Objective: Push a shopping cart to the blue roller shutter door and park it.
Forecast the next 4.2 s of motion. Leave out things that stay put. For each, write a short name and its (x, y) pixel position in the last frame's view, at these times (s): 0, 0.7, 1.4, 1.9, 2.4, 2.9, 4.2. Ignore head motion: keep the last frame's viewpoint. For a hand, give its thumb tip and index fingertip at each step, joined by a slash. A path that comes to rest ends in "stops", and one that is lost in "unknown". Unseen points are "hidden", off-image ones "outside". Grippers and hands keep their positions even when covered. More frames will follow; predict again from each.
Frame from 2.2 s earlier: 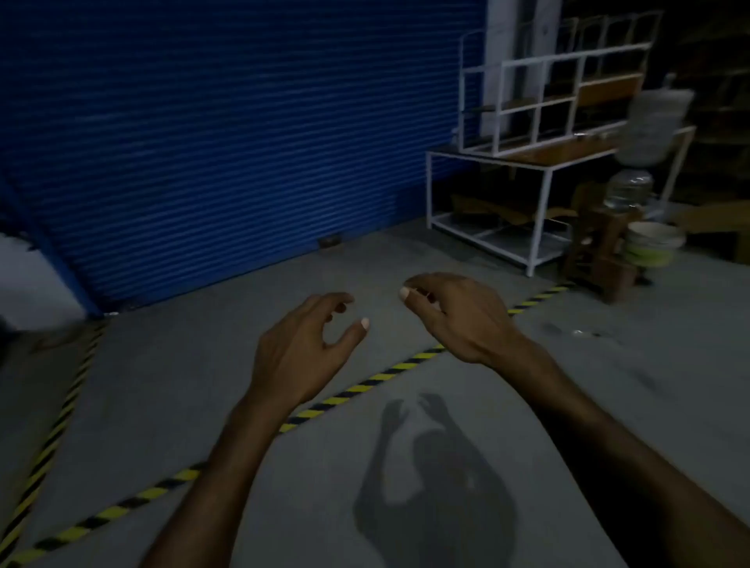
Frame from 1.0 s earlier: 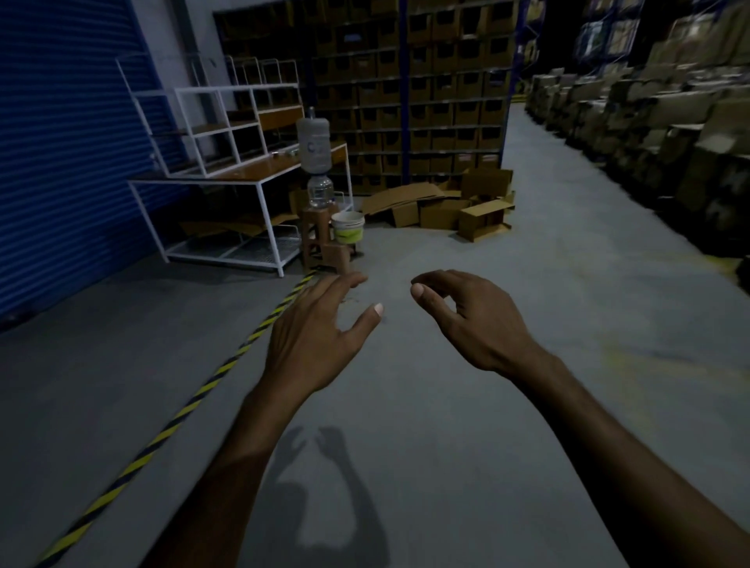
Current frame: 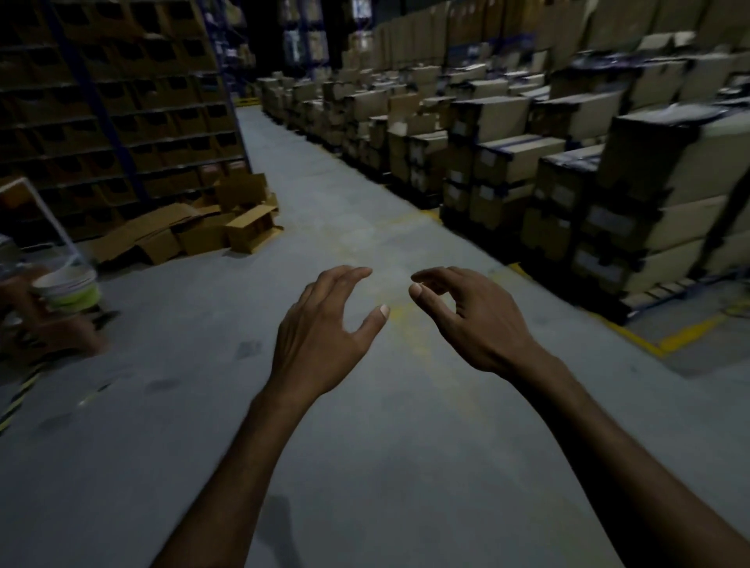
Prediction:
left hand: (384, 306)/(369, 264) (490, 291)/(490, 234) outside outside outside outside outside
right hand: (418, 280)/(414, 276) (526, 289)/(553, 252) outside outside outside outside outside

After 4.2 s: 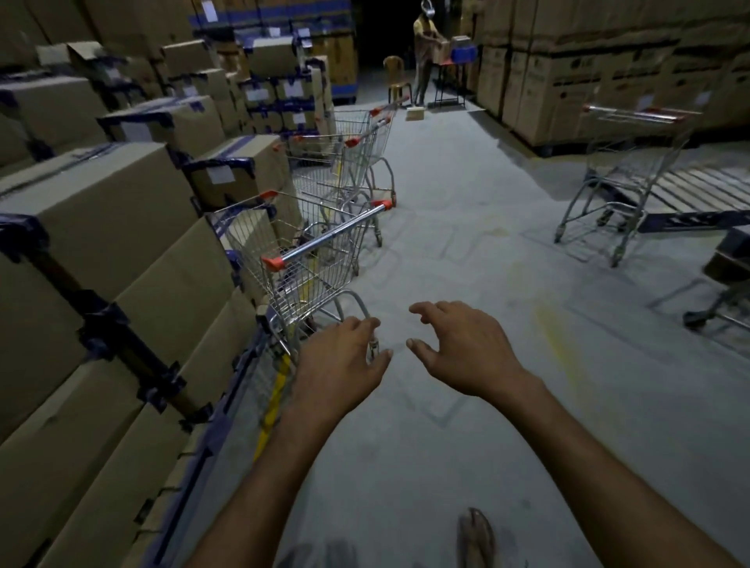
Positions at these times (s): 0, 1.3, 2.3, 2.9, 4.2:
wire shopping cart with orange handle ends: (308, 272) (298, 263) (306, 273) (325, 279) (371, 308)
left hand: (393, 346)/(379, 315) (336, 236)/(326, 228) (371, 238)/(362, 241) (388, 255)/(377, 256) (510, 273)/(500, 294)
right hand: (410, 340)/(412, 305) (349, 232)/(337, 214) (383, 230)/(384, 225) (410, 255)/(394, 240) (511, 267)/(520, 267)

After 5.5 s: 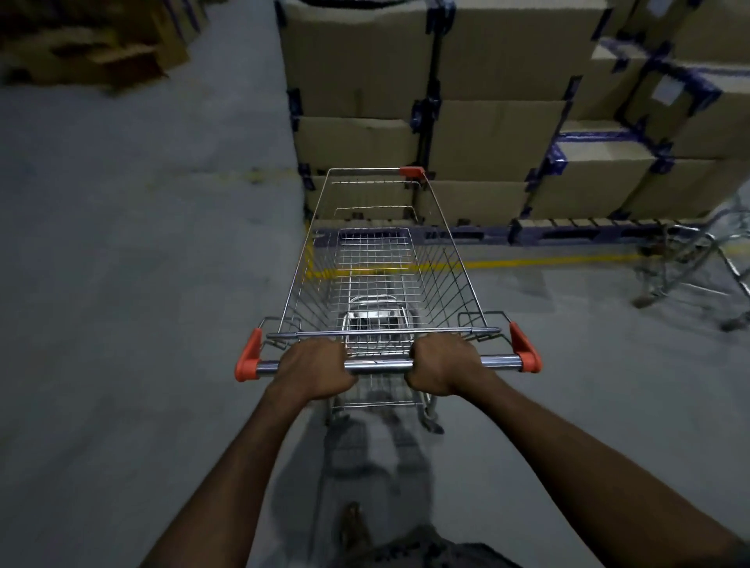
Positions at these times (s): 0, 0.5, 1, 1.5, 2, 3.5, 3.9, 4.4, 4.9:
wire shopping cart with orange handle ends: (377, 285) (297, 306) (223, 317) (117, 322) (32, 304) outside outside outside outside
left hand: (349, 374)/(333, 372) (288, 405)/(267, 413) (232, 418)/(211, 429) (178, 413)/(160, 423) (90, 372)/(81, 387) outside outside outside outside
right hand: (413, 374)/(425, 372) (348, 382)/(356, 373) (294, 384)/(300, 374) (221, 372)/(227, 357) (143, 333)/(158, 318) outside outside outside outside

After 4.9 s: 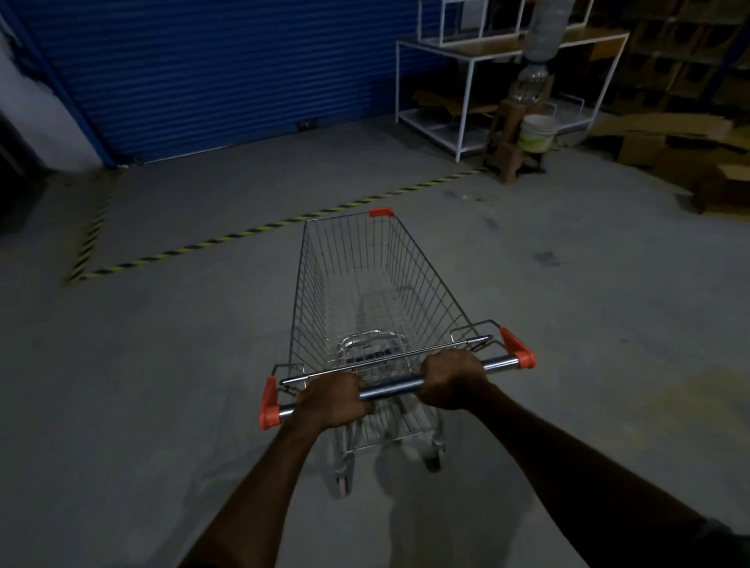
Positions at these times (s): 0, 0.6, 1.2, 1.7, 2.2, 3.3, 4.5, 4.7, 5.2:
wire shopping cart with orange handle ends: (370, 316) (364, 214) (356, 160) (344, 137) (328, 121) (270, 105) (237, 89) (237, 87) (240, 80)
left hand: (374, 408)/(362, 396) (358, 269)/(350, 268) (350, 197)/(344, 197) (345, 166)/(342, 166) (337, 144)/(332, 145) (272, 125)/(268, 120) (235, 106)/(234, 101) (235, 104)/(234, 98) (236, 102)/(235, 90)
right hand: (422, 383)/(439, 382) (398, 272)/(408, 255) (383, 199)/(388, 194) (370, 163)/(377, 163) (363, 149)/(364, 144) (294, 122)/(297, 125) (252, 102)/(255, 105) (252, 101)/(254, 103) (258, 97)/(258, 92)

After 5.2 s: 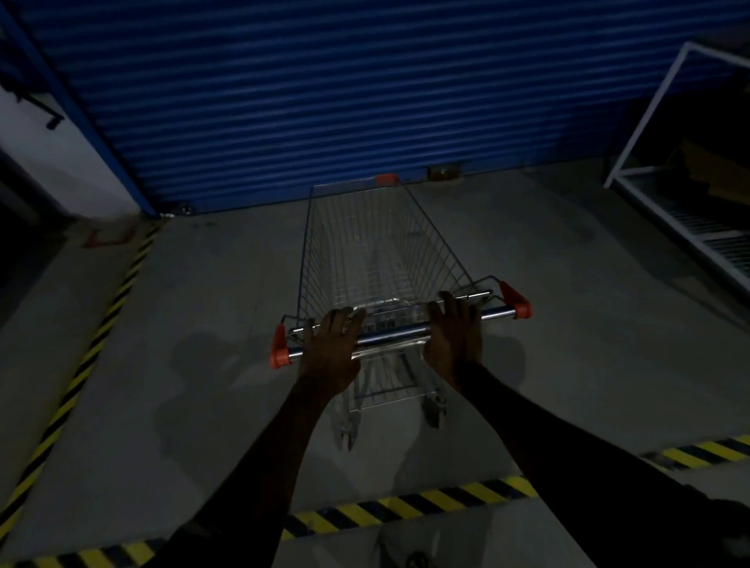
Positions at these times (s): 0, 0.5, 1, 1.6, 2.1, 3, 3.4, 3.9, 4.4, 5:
wire shopping cart with orange handle ends: (381, 279) (376, 277) (363, 283) (366, 282) (370, 301) (348, 367) (344, 396) (354, 411) (383, 303) (383, 303)
left hand: (356, 372)/(358, 318) (343, 383)/(339, 317) (316, 376)/(316, 321) (325, 375)/(325, 321) (335, 409)/(331, 347) (308, 488)/(306, 414) (299, 527)/(298, 445) (297, 557)/(296, 463) outside outside
right hand: (435, 360)/(434, 326) (437, 360)/(433, 303) (427, 414)/(426, 349) (423, 351)/(418, 300) (435, 382)/(431, 320) (427, 459)/(422, 385) (431, 498)/(426, 417) (438, 526)/(428, 439) outside/(462, 515) outside

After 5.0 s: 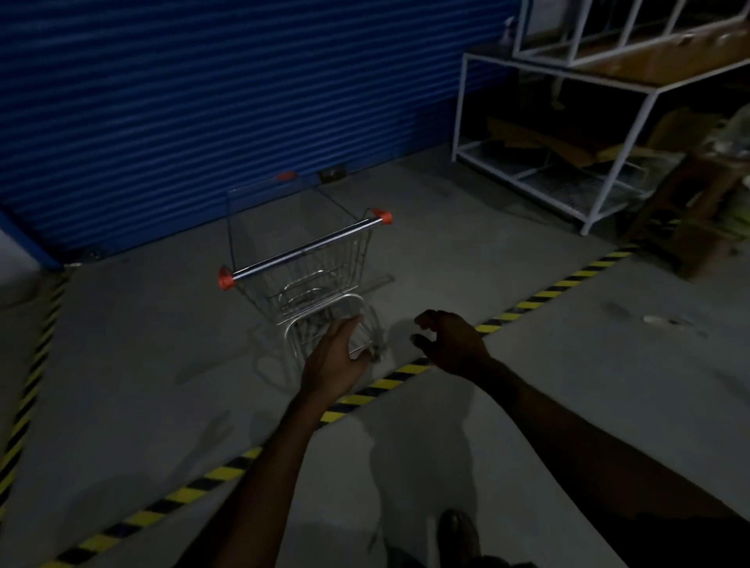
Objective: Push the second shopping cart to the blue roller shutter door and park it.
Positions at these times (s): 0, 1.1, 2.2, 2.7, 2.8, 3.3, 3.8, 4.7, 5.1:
left hand: (368, 350)/(361, 314) outside unknown
right hand: (413, 335)/(418, 320) outside unknown

